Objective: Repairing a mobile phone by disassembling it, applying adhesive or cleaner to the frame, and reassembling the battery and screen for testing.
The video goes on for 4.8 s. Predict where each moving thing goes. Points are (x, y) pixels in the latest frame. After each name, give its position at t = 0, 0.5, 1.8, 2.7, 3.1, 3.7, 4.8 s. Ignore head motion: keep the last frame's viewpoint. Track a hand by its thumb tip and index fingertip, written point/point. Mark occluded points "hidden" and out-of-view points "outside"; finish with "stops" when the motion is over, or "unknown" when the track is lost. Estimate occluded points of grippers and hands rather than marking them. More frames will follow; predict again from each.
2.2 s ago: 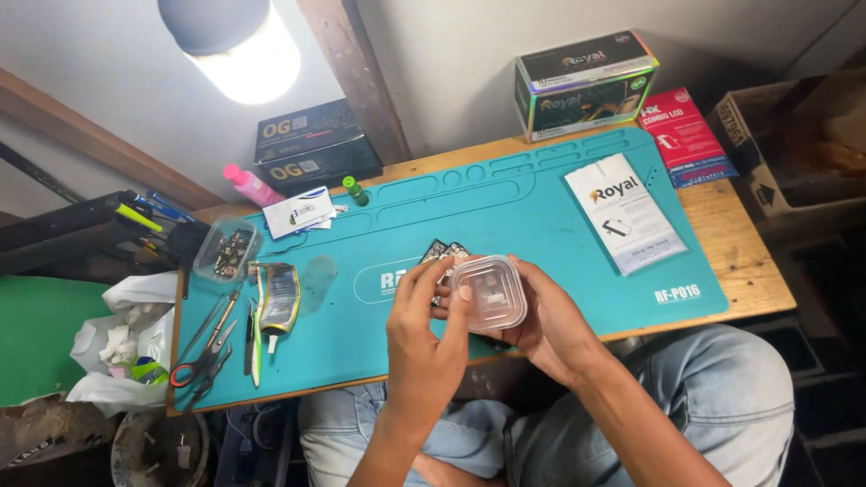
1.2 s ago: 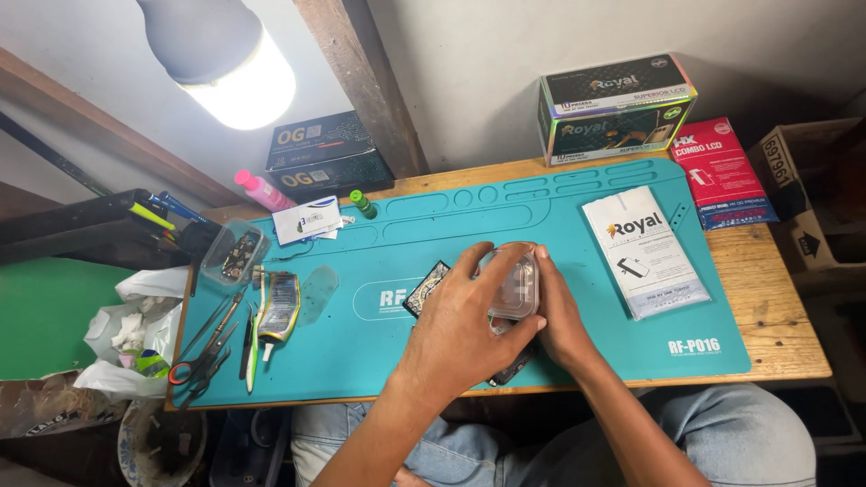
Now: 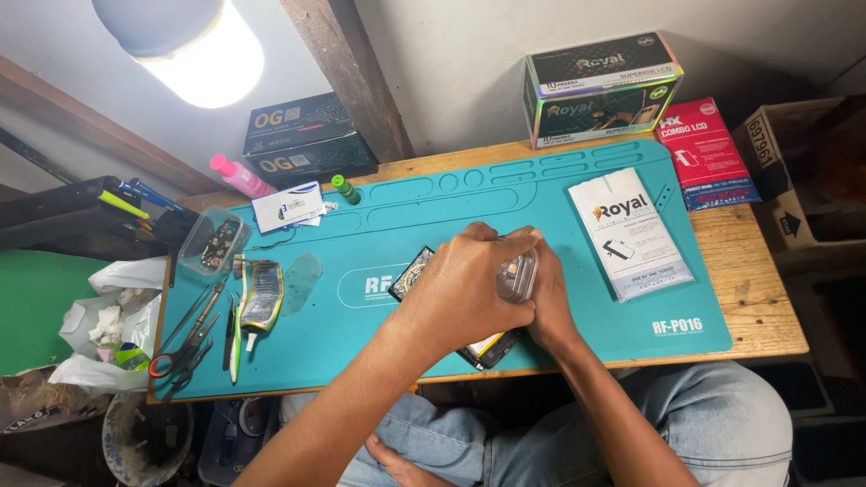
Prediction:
small plastic tub with orange base: (517, 277) (523, 262) (530, 272) (534, 276) (535, 264) (532, 262) (541, 258)
clear square plastic lid: (517, 272) (526, 256) (525, 267) (529, 271) (526, 258) (484, 236) (443, 203)
left hand: (536, 304)/(535, 245) (530, 295)/(521, 228) (545, 300)/(527, 248) (555, 302)/(539, 256) (530, 291)/(529, 250) (474, 254)/(481, 218) (402, 251)/(410, 267)
right hand: (534, 242)/(499, 253) (576, 222)/(514, 233) (545, 235)/(517, 250) (543, 236)/(514, 246) (531, 248)/(517, 239) (557, 224)/(524, 236) (600, 220)/(529, 229)

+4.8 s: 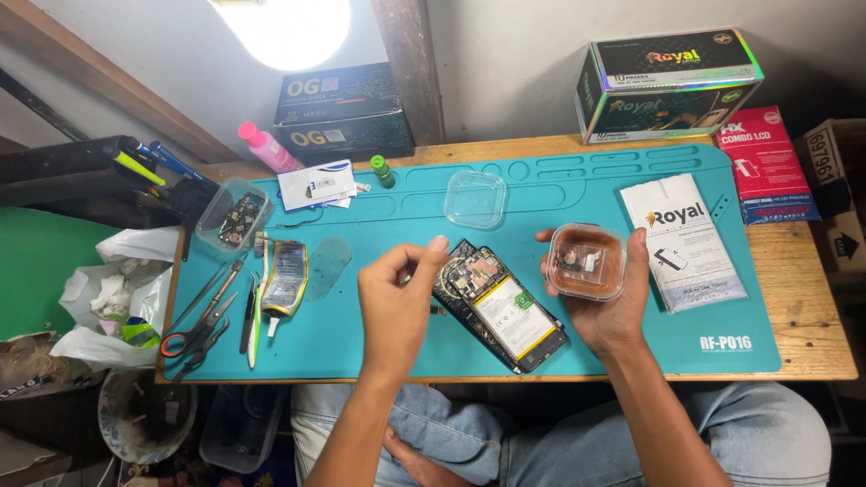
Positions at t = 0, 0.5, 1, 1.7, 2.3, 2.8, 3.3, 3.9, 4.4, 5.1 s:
small plastic tub with orange base: (586, 262) (579, 264) (572, 263) (579, 256) (555, 239) (555, 256) stops
tiny clear bag of parts: (583, 261) (583, 261) (583, 261) (567, 257) (426, 288) (438, 321) (417, 320) (413, 329) (417, 341) (424, 332)
right hand: (652, 226)/(570, 230) (642, 235)/(569, 221) (635, 232)/(559, 221) (637, 229)/(579, 224) (555, 240)/(558, 219) (444, 326)/(446, 304) (414, 318)/(419, 314) (416, 333)/(421, 342) (391, 362)/(386, 315) (401, 343)/(394, 309)

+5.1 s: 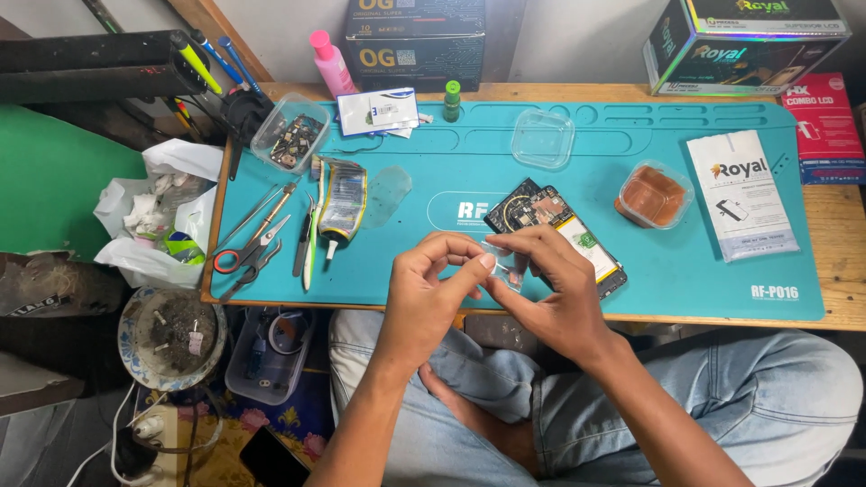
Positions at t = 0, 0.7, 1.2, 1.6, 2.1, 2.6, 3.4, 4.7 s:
tiny clear bag of parts: (505, 265) (485, 271) (491, 268) (495, 267) (510, 261) (495, 269) (552, 236) (568, 265)
tiny phone camera module: hidden hidden hidden hidden (463, 272) (468, 281) (469, 249) (500, 252)
left hand: (491, 260)/(488, 261) (452, 234)/(482, 230) (453, 231)/(491, 220) (454, 229)/(488, 213) (447, 233)/(486, 217) (461, 244)/(500, 234) (471, 257)/(483, 237) (495, 252)/(510, 227)
right hand: (485, 273)/(486, 236) (479, 280)/(474, 246) (479, 288)/(472, 258) (479, 285)/(481, 249) (488, 277)/(497, 239) (484, 280)/(485, 251) (544, 253)/(547, 221) (593, 254)/(554, 249)

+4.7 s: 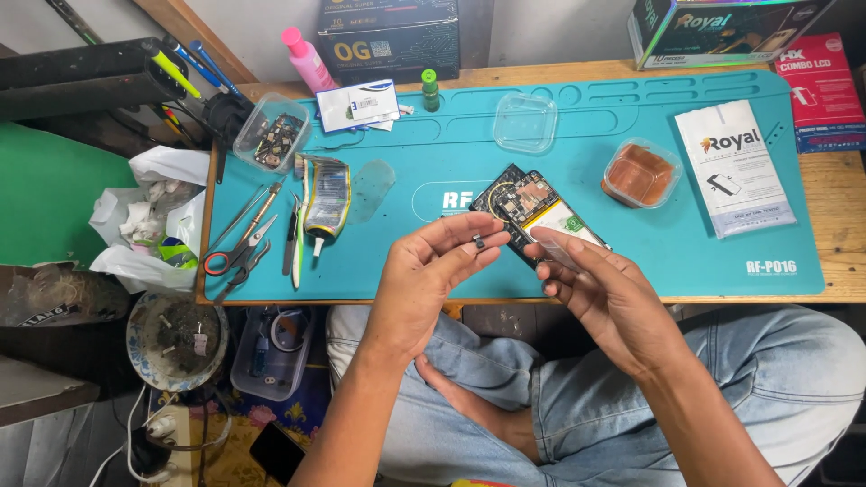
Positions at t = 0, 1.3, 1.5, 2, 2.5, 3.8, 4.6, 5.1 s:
tiny clear bag of parts: (555, 253) (546, 260) (590, 247) (597, 245) (573, 257) (538, 249) (521, 246) (524, 252)
tiny phone camera module: (479, 243) (440, 223) stops
left hand: (475, 244)/(490, 218) (523, 250)/(530, 241) (484, 239)/(496, 232) (465, 243)/(470, 227) (472, 242)/(477, 230) (525, 241)/(525, 230) (515, 236)/(515, 233) (521, 240)/(524, 244)
right hand: (578, 241)/(541, 237) (517, 280)/(533, 233) (582, 248)/(582, 213) (572, 241)/(595, 207) (534, 261)/(551, 222) (508, 249)/(520, 210) (525, 234)/(521, 227) (528, 237)/(525, 237)

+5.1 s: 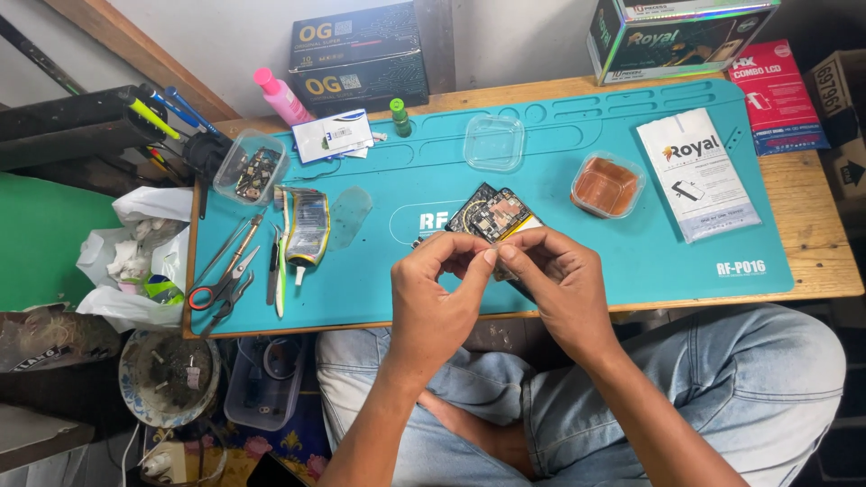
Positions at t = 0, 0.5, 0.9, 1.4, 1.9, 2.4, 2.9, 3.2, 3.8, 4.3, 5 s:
clear square plastic lid: (494, 142) (494, 142) (494, 142) (494, 142) (494, 142) (494, 142) (494, 142) (494, 142) (489, 120) (536, 125) (602, 180)
tiny clear bag of parts: (501, 264) (499, 267) (496, 263) (501, 261) (531, 256) (598, 181) (598, 181) (598, 181) (598, 181) (598, 181) hidden
left hand: (491, 253)/(494, 257) (490, 253)/(496, 258) (481, 250)/(488, 254) (492, 251)/(494, 252) (462, 255)/(457, 237) (451, 262)/(449, 254) (486, 208)/(488, 198) (478, 183)/(477, 174) (498, 157)/(492, 125) (508, 138)/(506, 113) (627, 208)/(605, 141)
right hand: (501, 249)/(499, 249) (500, 256)/(499, 255) (500, 251)/(495, 248) (507, 249)/(497, 251) (540, 246)/(534, 239) (632, 190)/(639, 160) (573, 213)/(591, 176) (588, 217)/(622, 154) (595, 215)/(636, 149) (592, 217)/(633, 148) (597, 225)/(644, 138)

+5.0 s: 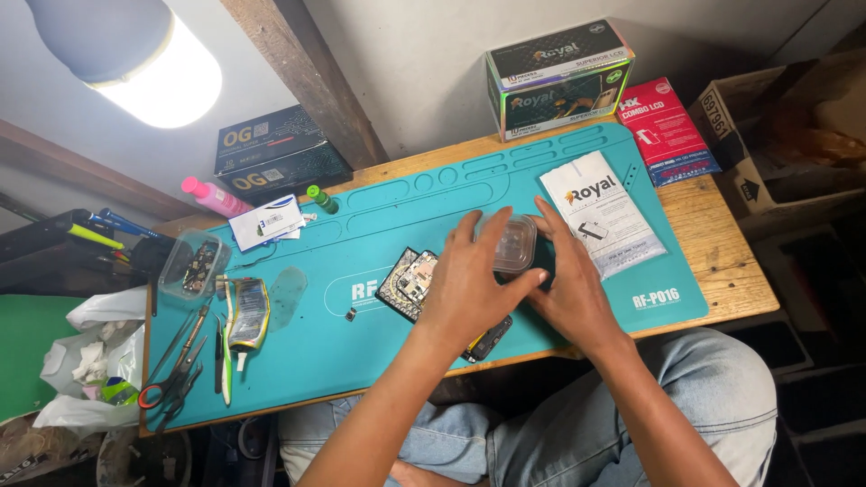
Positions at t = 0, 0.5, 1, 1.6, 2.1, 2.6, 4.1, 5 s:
small plastic tub with orange base: (511, 248) (544, 269) (539, 294) (537, 256) (537, 283) (675, 246) (683, 218) (683, 218)
clear square plastic lid: (509, 242) (546, 263) (540, 290) (537, 252) (537, 279) (681, 244) (689, 215) (689, 215)
opened phone with exposed battery: (444, 291) (444, 291) (444, 291) (444, 291) (444, 291) (444, 291) (438, 312) (438, 311)
left hand: (532, 268)/(504, 208) (560, 308)/(544, 222) (532, 266)/(523, 269) (546, 293)/(523, 281) (553, 276)/(533, 268) (508, 291)/(493, 262) (345, 328)/(338, 317) (355, 320)/(351, 308)
right hand: (517, 282)/(538, 201) (557, 254)/(547, 235) (550, 261)/(539, 264) (565, 249)/(554, 256) (561, 270)/(557, 246) (716, 244)/(694, 223) (431, 332)/(454, 283) (437, 309)/(454, 265)

